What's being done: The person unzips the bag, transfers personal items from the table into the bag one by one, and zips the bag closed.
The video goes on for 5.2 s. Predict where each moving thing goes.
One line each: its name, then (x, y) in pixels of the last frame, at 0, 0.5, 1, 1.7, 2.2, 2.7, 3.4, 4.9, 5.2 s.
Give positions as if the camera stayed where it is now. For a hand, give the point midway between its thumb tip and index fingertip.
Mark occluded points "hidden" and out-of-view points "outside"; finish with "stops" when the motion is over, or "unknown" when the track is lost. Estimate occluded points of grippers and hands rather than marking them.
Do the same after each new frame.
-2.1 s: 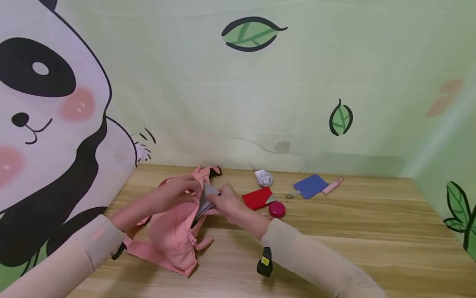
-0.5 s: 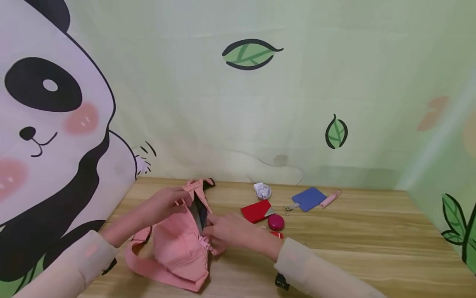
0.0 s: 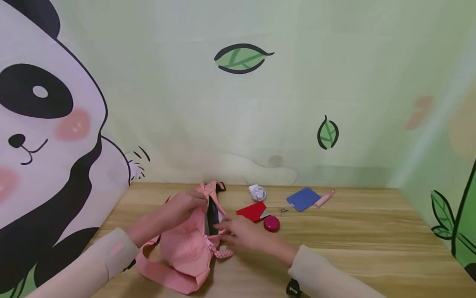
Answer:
round magenta compact: (271, 223) (271, 224) (255, 217) (211, 224) stops
left hand: (203, 203) (196, 205) (194, 204) (192, 204) (196, 201) (187, 199) (188, 201) (191, 202) (193, 202)
right hand: (219, 226) (262, 218) (246, 212) (209, 214) (218, 215) (256, 213) (286, 209) (312, 198) (312, 199)

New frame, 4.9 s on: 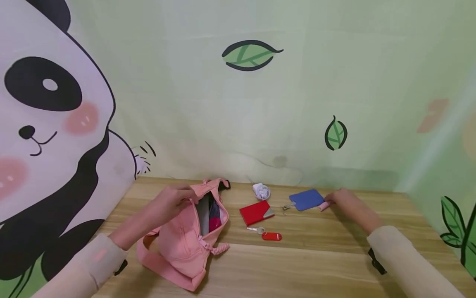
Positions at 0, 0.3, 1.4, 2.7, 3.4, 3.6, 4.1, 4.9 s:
pink cosmetic tube: (326, 204) (324, 206) (302, 243) (218, 209) (212, 211) stops
blue badge holder: (306, 199) (306, 200) (308, 209) stops
right hand: (317, 199) (317, 200) (299, 233) (214, 206) (241, 194) (270, 193) (295, 206) (294, 209)

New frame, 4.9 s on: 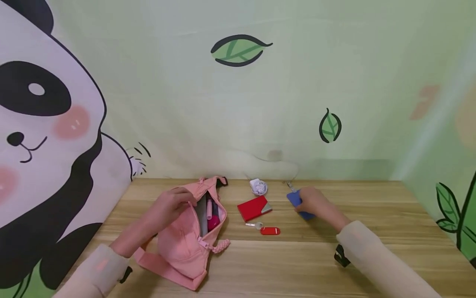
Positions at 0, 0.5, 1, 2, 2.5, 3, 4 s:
blue badge holder: (300, 204) (301, 204) (297, 198) (269, 205) (239, 210) (220, 215) (203, 210)
right hand: (291, 203) (292, 204) (288, 195) (258, 197) (232, 201) (213, 210) (203, 203)

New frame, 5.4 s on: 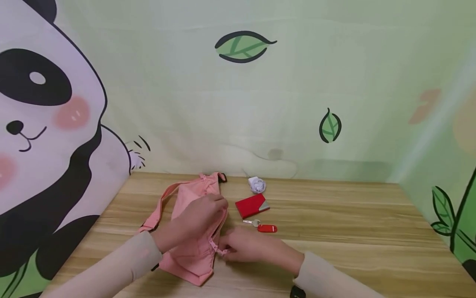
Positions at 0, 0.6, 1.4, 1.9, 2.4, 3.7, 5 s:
left hand: (222, 204) (212, 221) (211, 226) (211, 222) (210, 225) (213, 225) (206, 178)
right hand: (223, 247) (226, 227) (232, 226) (230, 195) (228, 187) (216, 181) (214, 188)

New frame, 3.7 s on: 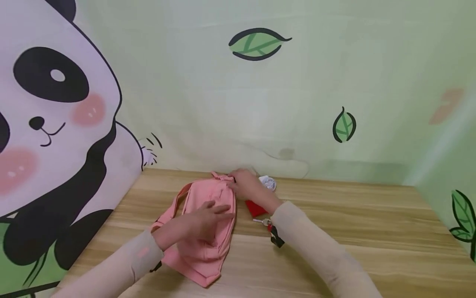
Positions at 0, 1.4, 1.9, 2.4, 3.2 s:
left hand: (223, 223) (216, 176) (209, 176) unknown

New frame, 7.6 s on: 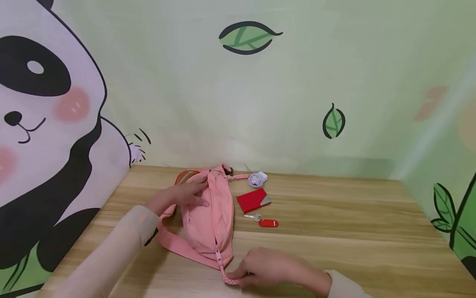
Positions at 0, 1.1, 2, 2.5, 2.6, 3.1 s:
left hand: (210, 188) (200, 197) (190, 189) (193, 192) (193, 194) (191, 189)
right hand: (232, 272) (261, 219) (264, 221) (265, 222) (264, 223) (260, 220)

